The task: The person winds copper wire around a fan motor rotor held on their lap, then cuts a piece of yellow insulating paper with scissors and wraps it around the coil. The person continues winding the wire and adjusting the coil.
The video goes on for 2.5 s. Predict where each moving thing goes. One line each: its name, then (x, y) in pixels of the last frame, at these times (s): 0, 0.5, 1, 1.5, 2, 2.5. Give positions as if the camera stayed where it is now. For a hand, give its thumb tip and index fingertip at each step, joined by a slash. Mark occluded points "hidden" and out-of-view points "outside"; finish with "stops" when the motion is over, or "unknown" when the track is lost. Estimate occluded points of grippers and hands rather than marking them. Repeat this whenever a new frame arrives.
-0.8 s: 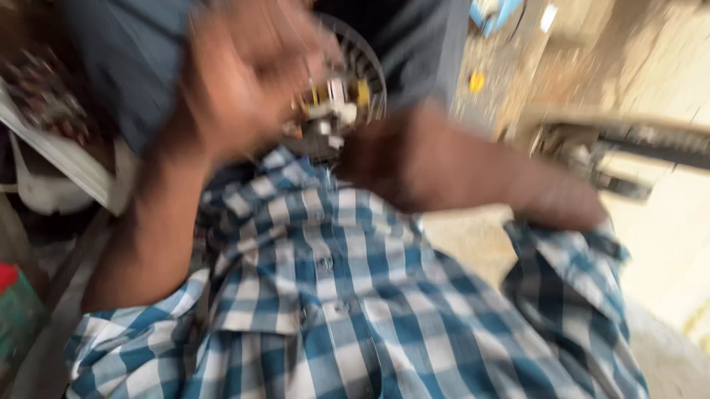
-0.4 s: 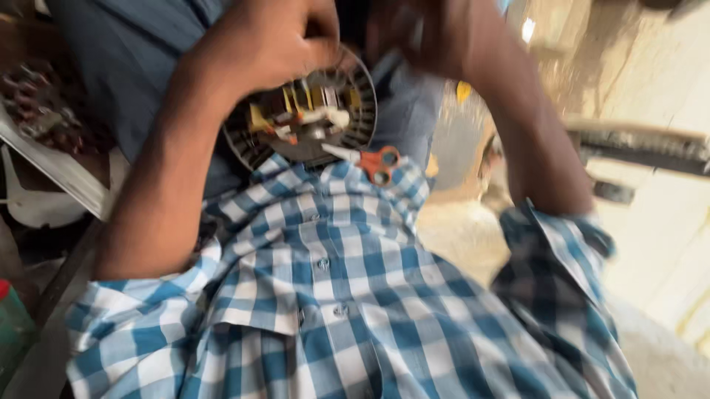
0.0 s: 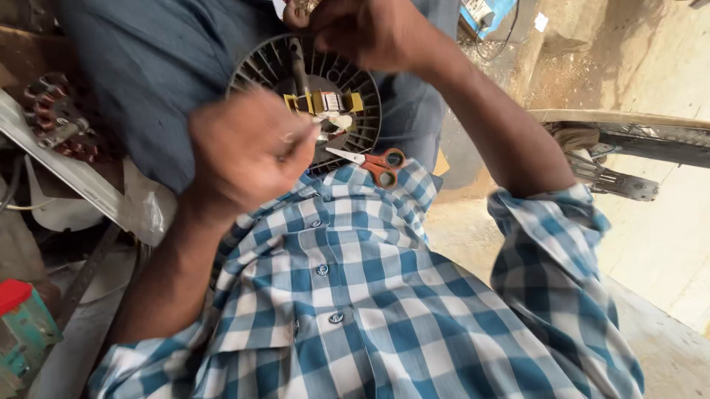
thin copper wire: hidden (344, 3) hidden hidden hidden (437, 5)
left hand: (296, 128)/(287, 122) (325, 137)/(322, 130) (345, 102)/(341, 89) (367, 47)/(362, 35) (364, 58)/(348, 48) (384, 113)/(389, 87)
right hand: (341, 54)/(334, 46) (340, 104)/(332, 94) (369, 145)/(366, 139) (377, 140)/(372, 133) (412, 60)/(404, 47) (422, 118)/(418, 109)

